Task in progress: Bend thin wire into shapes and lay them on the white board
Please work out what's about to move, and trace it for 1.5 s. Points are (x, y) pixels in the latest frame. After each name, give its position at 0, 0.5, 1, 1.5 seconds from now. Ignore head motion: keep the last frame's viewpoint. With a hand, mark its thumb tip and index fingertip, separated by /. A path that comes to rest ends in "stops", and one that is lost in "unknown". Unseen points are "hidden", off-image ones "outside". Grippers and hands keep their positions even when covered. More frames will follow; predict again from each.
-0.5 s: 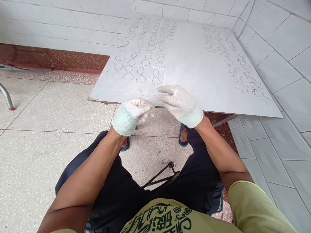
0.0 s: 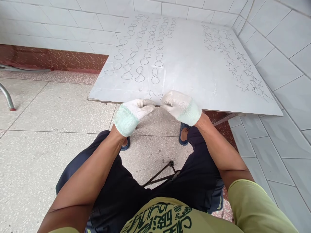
thin wire piece: (155, 96) (156, 98) (160, 107) (159, 105)
left hand: (154, 107)/(154, 108) (151, 107)/(152, 111) (156, 114)/(157, 119) (158, 112)/(159, 119)
right hand: (163, 105)/(168, 112) (158, 106)/(166, 112) (159, 98)/(161, 103) (157, 101)/(159, 108)

